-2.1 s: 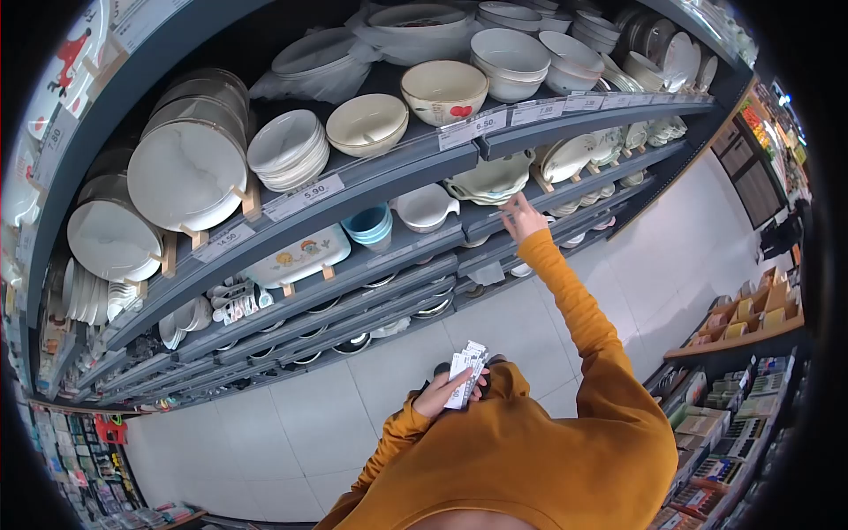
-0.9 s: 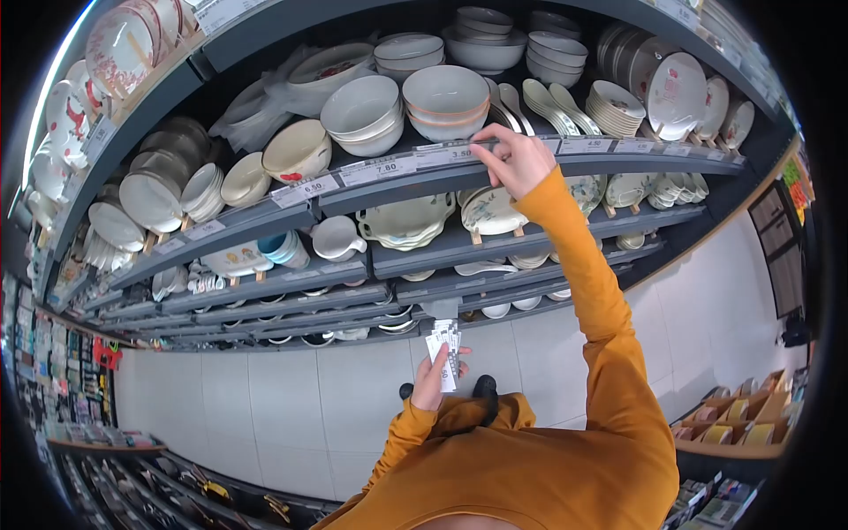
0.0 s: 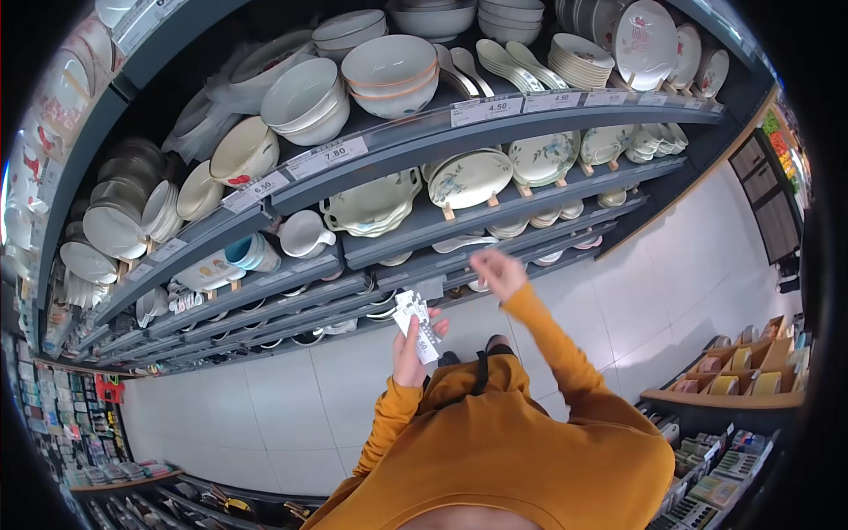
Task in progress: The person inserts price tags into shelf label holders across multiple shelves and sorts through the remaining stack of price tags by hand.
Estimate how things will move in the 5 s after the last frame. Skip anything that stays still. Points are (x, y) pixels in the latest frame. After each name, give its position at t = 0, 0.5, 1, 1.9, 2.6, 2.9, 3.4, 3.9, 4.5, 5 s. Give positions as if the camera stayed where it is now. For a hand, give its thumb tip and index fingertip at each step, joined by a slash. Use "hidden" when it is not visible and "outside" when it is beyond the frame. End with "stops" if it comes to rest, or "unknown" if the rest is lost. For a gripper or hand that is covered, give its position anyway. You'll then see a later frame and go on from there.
stack of white price tags: (416, 326) (437, 309) (544, 277) (647, 238) (631, 249) (623, 257) (609, 259) (630, 259) (631, 254) (640, 249)
small white price tag: (652, 99) (652, 99) (652, 99) (666, 110) hidden hidden hidden hidden hidden hidden
white 4.50 price tag: (551, 101) (551, 101) (551, 101) (551, 101) (551, 101) (559, 89) (607, 264) (624, 266) (625, 265) (634, 260)
left hand: (412, 319)/(429, 310) (436, 302)/(441, 291) (547, 267)/(543, 262) (647, 227)/(641, 218) (630, 240)/(626, 233) (622, 247)/(614, 241) (603, 249)/(599, 241) (629, 246)/(624, 241) (630, 241)/(626, 240) (643, 238)/(637, 232)
right hand: (475, 264)/(475, 262) (487, 209)/(491, 204) (574, 264)/(572, 269) (686, 118)/(680, 116) (624, 107)/(607, 86) (596, 87)/(591, 86) (628, 252)/(626, 262) (618, 175)/(614, 173) (655, 237)/(646, 242) (699, 104)/(697, 102)

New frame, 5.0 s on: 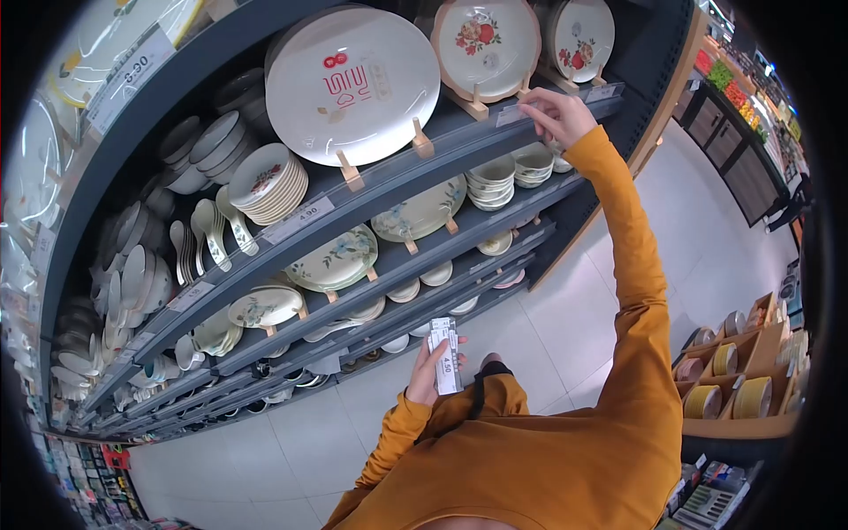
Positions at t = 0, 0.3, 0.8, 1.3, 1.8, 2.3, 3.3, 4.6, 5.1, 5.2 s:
stack of white price tags: (444, 354) (457, 331) (551, 298) (593, 298) (568, 257) (578, 304) (397, 517) (194, 473) (202, 499) (197, 496)
white 4.50 price tag: (447, 362) (459, 338) hidden hidden hidden hidden hidden hidden hidden hidden
white 14.80 price tag: (517, 113) (522, 129) (554, 307) (594, 308) (574, 264) (580, 311) (408, 513) hidden hidden hidden
white 6.50 price tag: (126, 354) (126, 354) (126, 354) (126, 354) (126, 354) (126, 354) (126, 354) (200, 475) (207, 500) (203, 498)
left hand: (443, 341)/(446, 329) (444, 314)/(456, 306) (549, 285)/(539, 280) (595, 287)/(598, 289) (568, 244)/(567, 242) (578, 291)/(575, 292) (379, 513)/(369, 493) (186, 466)/(185, 455) (190, 489)/(199, 482) (186, 487)/(195, 481)
right hand: (524, 112)/(524, 108) (542, 131)/(543, 138) (566, 244)/(562, 244) (561, 182)/(560, 182) (582, 254)/(577, 265) (559, 279)/(544, 282) (319, 491)/(329, 492) (195, 476)/(198, 471) (182, 388)/(180, 379) (187, 383)/(187, 374)

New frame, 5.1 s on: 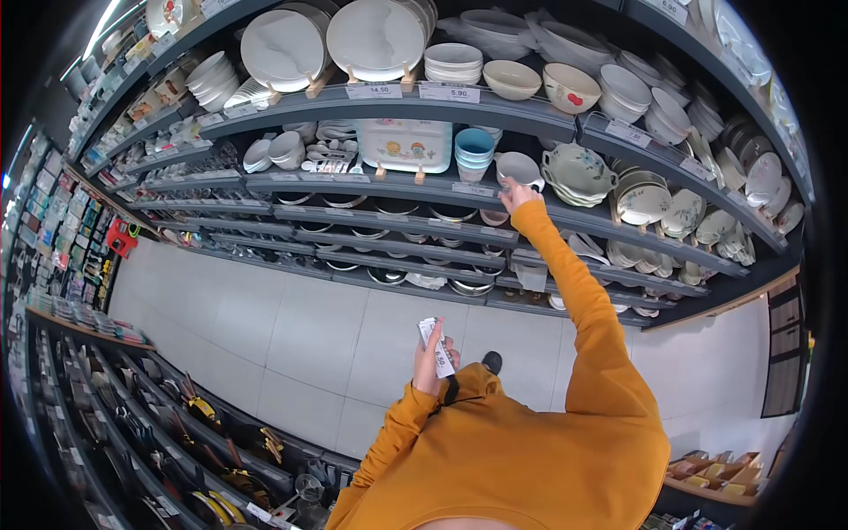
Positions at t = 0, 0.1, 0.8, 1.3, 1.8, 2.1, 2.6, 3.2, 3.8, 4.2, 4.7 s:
stack of white price tags: (436, 347) (431, 341) (429, 259) (404, 246) (323, 217) (268, 222) (247, 217) (240, 228) (237, 232) (230, 259) (196, 247)
white 13.80 price tag: (473, 189) (473, 189) (437, 286) (417, 276) (363, 254) (306, 253) (289, 248) (284, 254) (281, 256) hidden hidden
white 14.50 price tag: (374, 91) (374, 91) (374, 91) (371, 99) (356, 232) hidden hidden hidden hidden hidden hidden
small white price tag: hidden hidden hidden hidden (337, 189) (337, 189) (312, 208) hidden hidden hidden hidden
white 3.80 price tag: (240, 111) (240, 111) (240, 111) (240, 111) (240, 111) (240, 111) (240, 111) (240, 110) (251, 204) (240, 265) hidden
left hand: (434, 324)/(444, 320) (430, 319)/(442, 315) (421, 240)/(434, 236) (402, 227)/(421, 225) (316, 201)/(340, 193) (263, 207)/(278, 201) (243, 203)/(259, 201) (237, 213)/(249, 206) (225, 222)/(243, 217) (227, 246)/(235, 245) (197, 235)/(203, 235)
right hand: (501, 196)/(505, 186) (502, 196)/(505, 188) (433, 240)/(436, 247) (380, 82)/(388, 79) (348, 210)/(349, 218) (314, 171)/(321, 165) (283, 200)/(286, 203) (236, 111)/(244, 99) (252, 203)/(256, 206) (238, 256)/(242, 260) (205, 185)/(212, 177)

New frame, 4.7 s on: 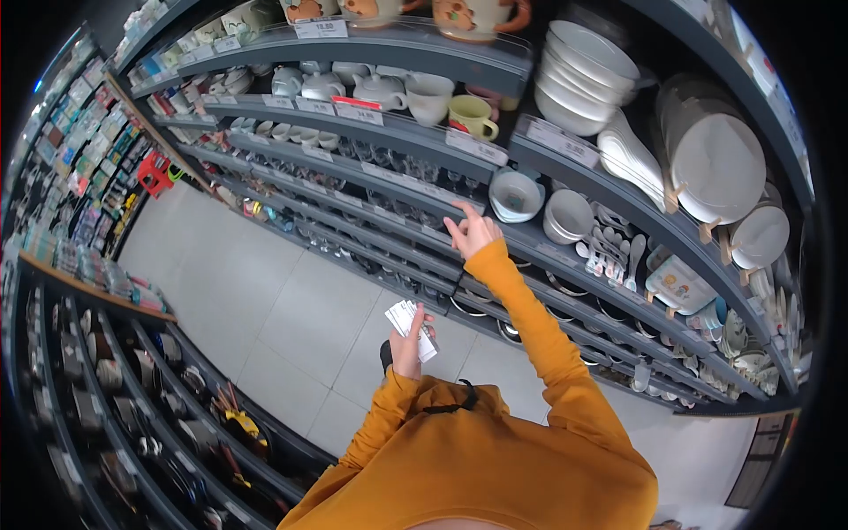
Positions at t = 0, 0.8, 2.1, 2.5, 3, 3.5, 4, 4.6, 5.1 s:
stack of white price tags: (411, 329) (336, 239) (290, 247) (315, 288) (303, 326) (295, 307) (257, 268) (193, 207) (200, 207)
small white price tag: (427, 189) (340, 242) hidden hidden hidden hidden hidden hidden hidden
white 38.50 price tag: (315, 106) (315, 106) (297, 254) hidden hidden hidden hidden hidden hidden
small white price tag: hidden (378, 172) (378, 172) (378, 172) (376, 168) (304, 315) hidden hidden hidden
small white price tag: hidden (227, 99) (227, 99) (227, 99) (227, 99) (227, 99) (227, 99) (215, 92) (210, 218)
left hand: (420, 310)/(423, 307) (335, 222)/(354, 226) (284, 232)/(305, 227) (316, 272)/(321, 258) (299, 303)/(323, 299) (299, 288)/(310, 285) (258, 248)/(271, 252) (197, 191)/(204, 199) (203, 190)/(215, 199)
right hand: (448, 223)/(455, 208) (356, 251)/(356, 254) (298, 254)/(303, 249) (362, 197)/(369, 189) (381, 169)/(386, 167) (299, 307)/(306, 310) (227, 153)/(233, 147) (209, 94)/(214, 93) (207, 221)/(210, 221)

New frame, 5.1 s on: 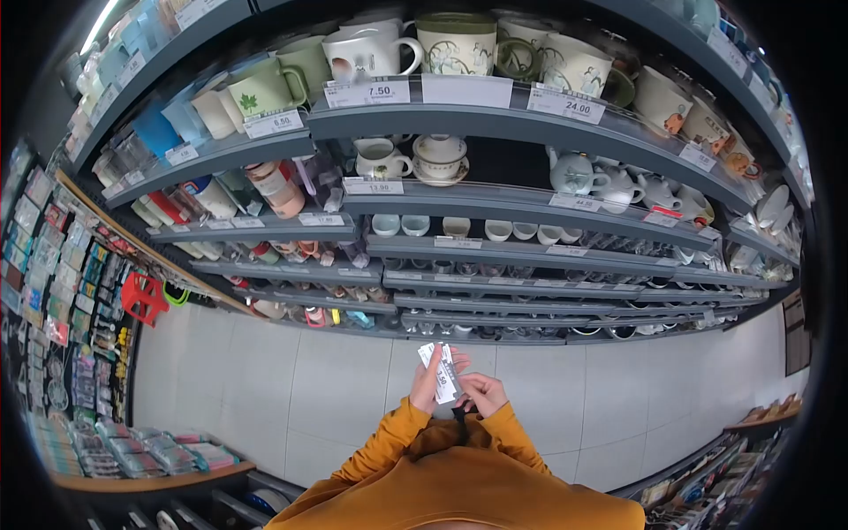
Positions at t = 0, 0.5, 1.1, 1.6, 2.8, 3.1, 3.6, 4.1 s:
stack of white price tags: (439, 371) (427, 396) (440, 390) (439, 385) (428, 380) stops
white 7.50 price tag: (367, 93) (367, 93) (364, 92) (392, 62) (359, 70) (355, 51) (364, 57) (365, 54)
left hand: (436, 346)/(454, 350) (418, 376)/(420, 364) (431, 367)/(444, 359) (428, 363)/(440, 357) (418, 359)/(430, 353) stops
right hand: (462, 384)/(456, 381) (453, 175)/(451, 156) (396, 76)/(394, 67) (440, 60)/(439, 56) (387, 48)/(386, 45) (385, 36)/(383, 29) (384, 38)/(383, 32) (385, 31)/(379, 27)

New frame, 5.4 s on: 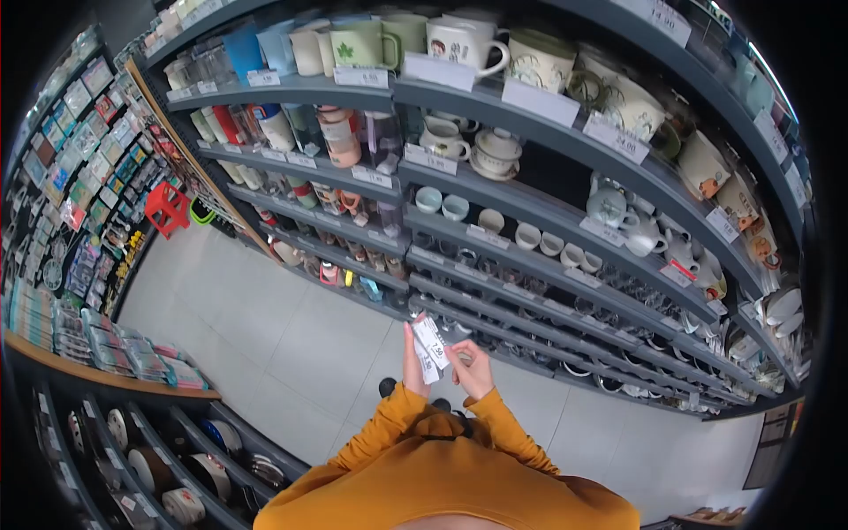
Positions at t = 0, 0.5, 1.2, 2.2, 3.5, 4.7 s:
stack of white price tags: (425, 355) (418, 358) (316, 323) (256, 269) (283, 302) (217, 276)
small white price tag: (372, 176) (372, 176) (351, 171) hidden hidden hidden
small white price tag: (302, 160) (302, 160) (302, 160) (302, 160) (290, 310) hidden
left hand: (406, 326)/(425, 315) (422, 338)/(418, 325) (326, 310)/(343, 322) (251, 252)/(269, 248) (287, 286)/(300, 283) (222, 266)/(232, 275)
right hand: (446, 351)/(451, 352) (432, 368)/(435, 380) (366, 179)/(374, 171) (290, 163)/(302, 155) (285, 312)/(299, 321) (302, 209)/(306, 209)

